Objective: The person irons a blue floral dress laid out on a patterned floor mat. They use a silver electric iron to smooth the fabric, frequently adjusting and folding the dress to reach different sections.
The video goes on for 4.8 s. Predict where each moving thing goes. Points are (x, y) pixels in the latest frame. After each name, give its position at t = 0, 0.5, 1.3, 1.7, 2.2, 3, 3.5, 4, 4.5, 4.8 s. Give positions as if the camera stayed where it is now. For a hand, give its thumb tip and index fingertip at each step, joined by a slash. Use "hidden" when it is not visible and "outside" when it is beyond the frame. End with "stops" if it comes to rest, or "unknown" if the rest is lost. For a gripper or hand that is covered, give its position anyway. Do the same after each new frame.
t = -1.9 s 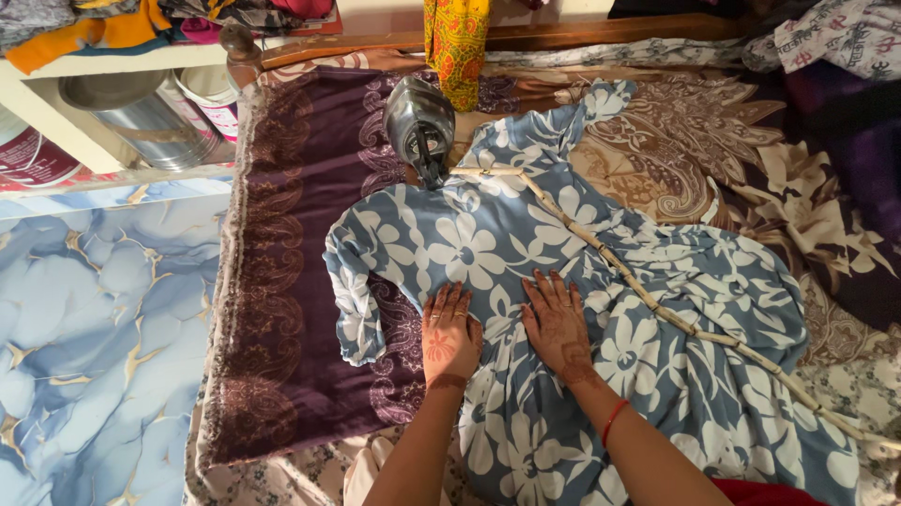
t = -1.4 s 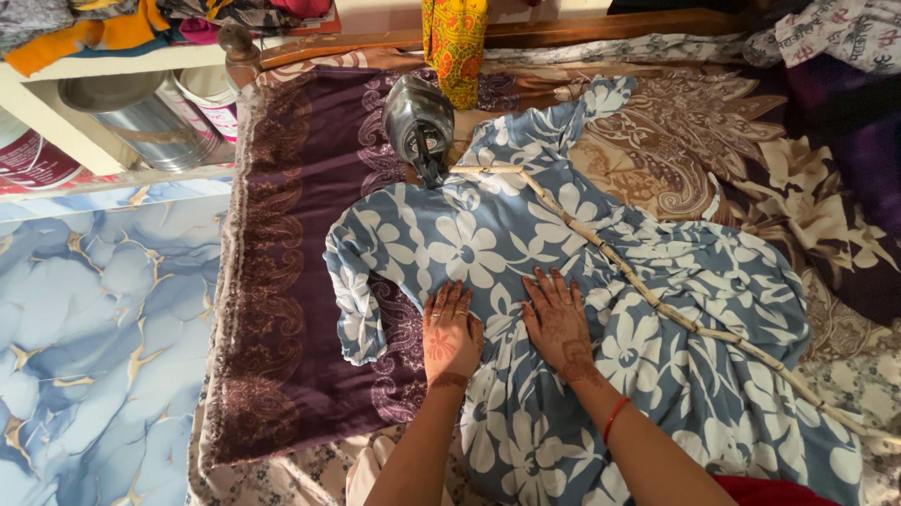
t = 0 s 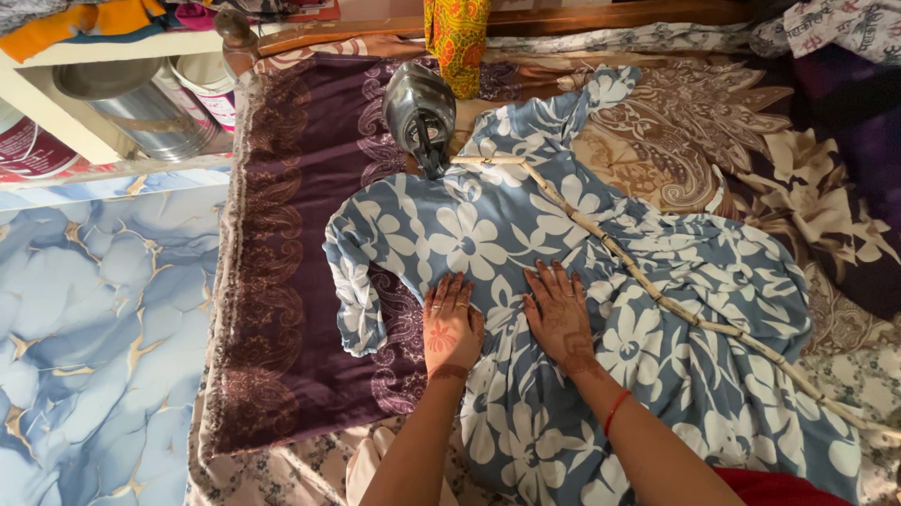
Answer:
blue floral dress: (595, 309) (595, 309) (595, 309) (595, 309) (595, 309) (595, 309) (595, 309) (560, 299) (595, 303) (591, 295)
silver electric iron: (420, 115) (420, 115) (420, 115) (420, 115) (420, 115) (414, 118) (430, 117) (762, 138) outside outside
cream-coloured iron power cord: (656, 294) (656, 294) (632, 264) (716, 185) (639, 135) (630, 138) stops
left hand: (471, 309)/(469, 282) (468, 308)/(467, 284) (471, 310)/(468, 287) (469, 309)/(469, 287) (462, 306)/(459, 282) (447, 303)/(433, 279) (449, 306)/(427, 291) (452, 305)/(439, 289) (449, 213)/(433, 205) (505, 170)/(496, 164)
right hand: (526, 299)/(529, 270) (552, 259)/(549, 246) (630, 284)/(634, 258) (720, 165)/(722, 174) (640, 142)/(662, 121) (411, 156)/(417, 159) (458, 104)/(468, 123) (816, 152)/(838, 160) outside outside

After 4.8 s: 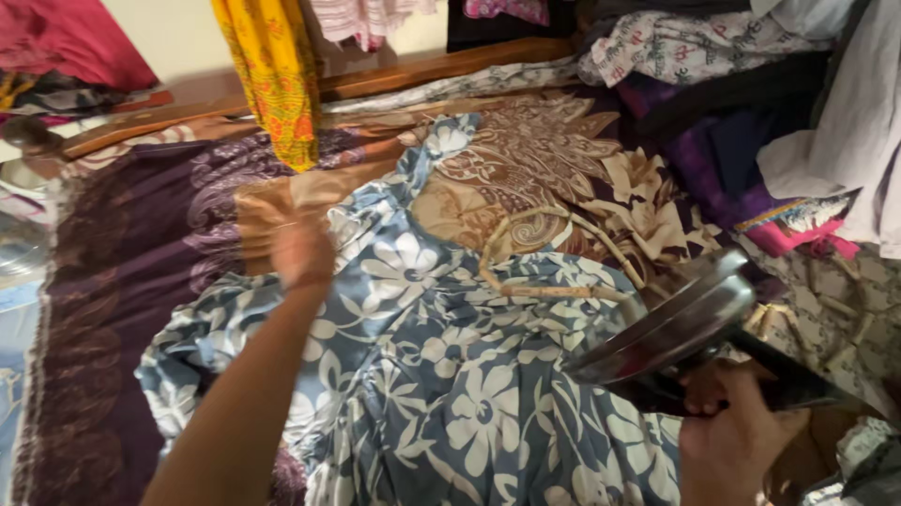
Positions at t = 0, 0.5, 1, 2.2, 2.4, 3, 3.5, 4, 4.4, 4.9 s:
blue floral dress: (429, 358) (419, 334) (419, 334) (419, 334) (419, 334) (353, 403) (228, 405) (86, 393) (205, 380) (112, 351)
silver electric iron: (683, 342) (599, 352) (607, 352) (637, 201) (638, 202) (618, 221) stops
cream-coloured iron power cord: (584, 225) (609, 231) (839, 372) (710, 337) stops
left hand: (331, 231)/(323, 225) (515, 205)/(511, 201) outside (458, 306)/(441, 273) (405, 339)/(384, 308) (261, 389)/(250, 393) (27, 337)/(55, 326) (64, 360)/(83, 381) (126, 375)/(130, 366) (110, 360)/(136, 349)
right hand: (723, 361)/(731, 383) (630, 370)/(635, 365) (635, 366)/(638, 369) (640, 226)/(656, 216) (641, 240)/(662, 226) (425, 264)/(430, 248) (366, 147)/(355, 150) (245, 241)/(238, 215) (430, 292)/(439, 275) (340, 265)/(336, 260)

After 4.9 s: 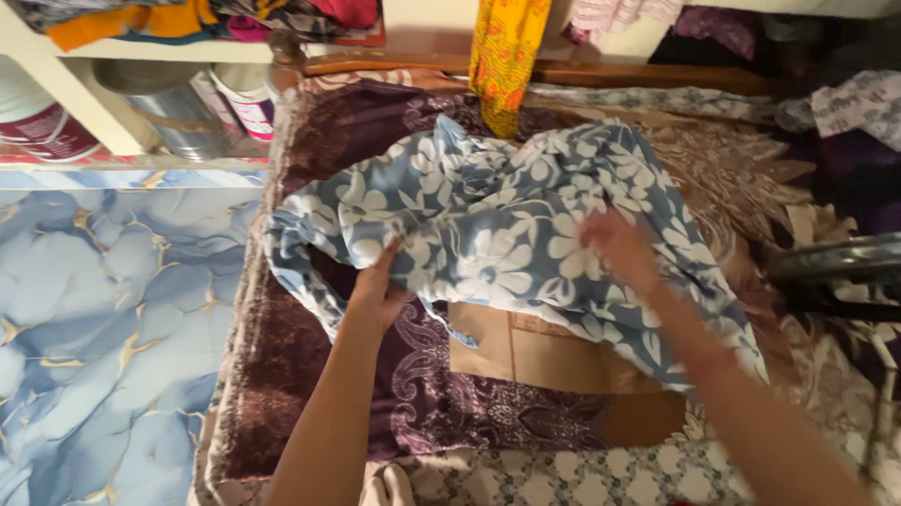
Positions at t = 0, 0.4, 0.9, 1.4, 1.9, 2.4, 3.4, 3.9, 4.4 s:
blue floral dress: (514, 232) (587, 262) (590, 335) (547, 182) (563, 25) (535, 243) (506, 280) (538, 310) (535, 293)
left hand: (389, 247)/(402, 246) (377, 196)/(400, 201) (301, 260)/(356, 243) (319, 84)/(345, 94) (282, 19)/(305, 13) (293, 265)/(304, 259) (279, 351)/(262, 363) (380, 349)/(349, 318) (569, 427)/(581, 390)
right hand: (591, 232)/(585, 227) (656, 337)/(642, 331) (768, 367)/(746, 347) (772, 195)/(760, 182) (871, 17)/(856, 4) (741, 284)/(739, 271) (778, 346)/(767, 329) (807, 363)/(809, 342) (806, 379)/(826, 358)

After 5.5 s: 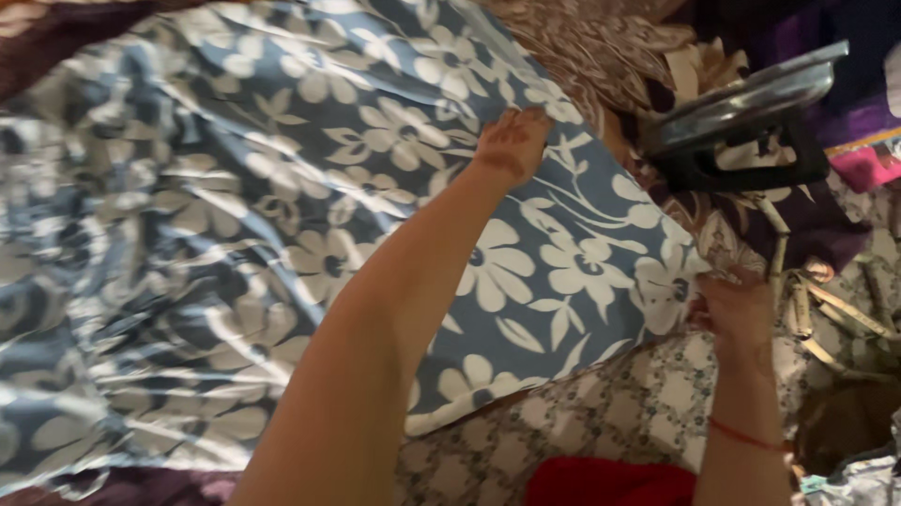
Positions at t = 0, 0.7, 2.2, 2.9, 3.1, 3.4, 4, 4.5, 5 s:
blue floral dress: (310, 232) (331, 224) (344, 222) (346, 236) (312, 240) (312, 240) (316, 227) (301, 242) (296, 253)
left hand: (532, 148)/(549, 126) (545, 99)/(551, 98) (553, 85)/(560, 71) (542, 157)/(548, 117) (449, 223)/(449, 194) (269, 334)/(256, 310) (79, 412)/(91, 419) outside/(23, 426) outside/(2, 488)
right hand: (700, 279)/(716, 265) (706, 295)/(712, 273) (751, 264)/(737, 266) (723, 249)/(768, 228) (654, 243)/(660, 227) (456, 377)/(444, 345) (449, 380)/(429, 356) (460, 385)/(448, 350) (482, 368)/(464, 346)

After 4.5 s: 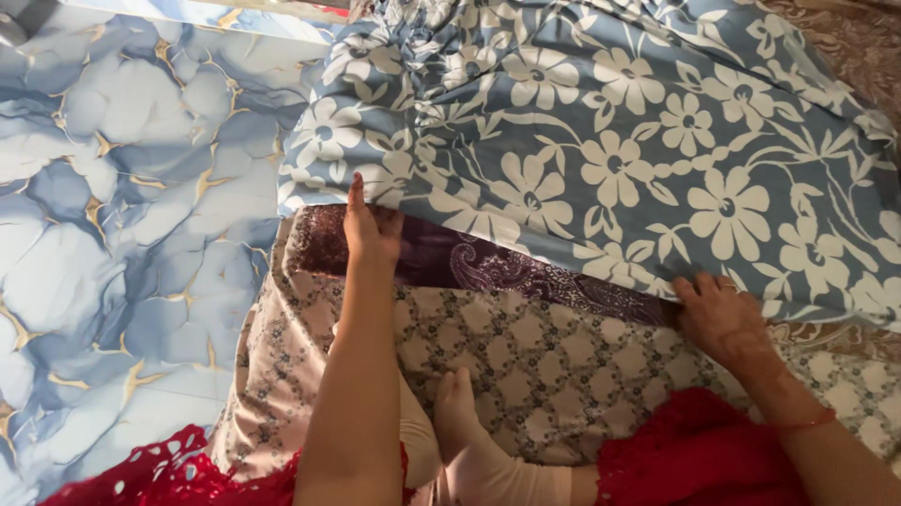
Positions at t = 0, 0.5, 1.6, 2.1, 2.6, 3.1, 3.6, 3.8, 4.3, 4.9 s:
left hand: (356, 180)/(364, 179) (341, 210)/(337, 212) (506, 265)/(514, 247) (576, 305)/(582, 272) (553, 277)/(575, 262) (559, 298)/(576, 290) (556, 320)/(562, 315) (581, 305)/(588, 296) (634, 296)/(643, 259) (636, 294)/(642, 261)
right hand: (682, 312)/(682, 280) (702, 310)/(689, 287) (703, 330)/(699, 303) (709, 298)/(703, 286) (692, 300)/(702, 287) (705, 309)/(697, 291) (686, 330)/(681, 315) (784, 303)/(787, 288) (837, 284)/(865, 274) outside

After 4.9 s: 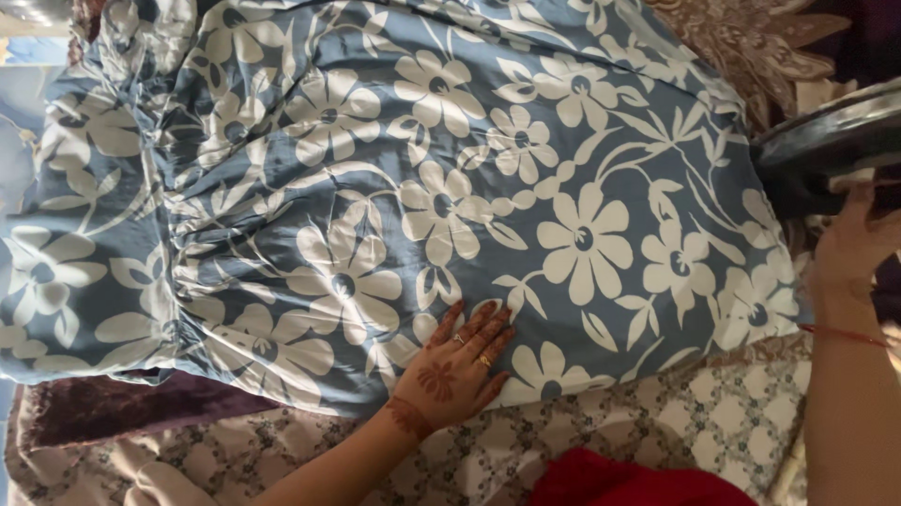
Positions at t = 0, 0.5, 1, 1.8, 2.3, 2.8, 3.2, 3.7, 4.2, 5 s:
blue floral dress: (408, 204) (408, 204) (388, 228) (317, 228) (307, 231) (348, 213) (343, 214) (344, 218) (367, 228) (342, 225)
silver electric iron: (838, 155) (689, 330) hidden outside hidden hidden hidden outside (141, 470) (131, 443)
left hand: (506, 375)/(509, 329) (493, 370)/(502, 347) (196, 333)/(166, 362) (149, 341)/(138, 353) (360, 385)/(364, 362) (367, 367)/(394, 353) (330, 347)/(369, 338) (376, 388)/(393, 369) (185, 339)/(198, 353) (163, 330)/(151, 333)

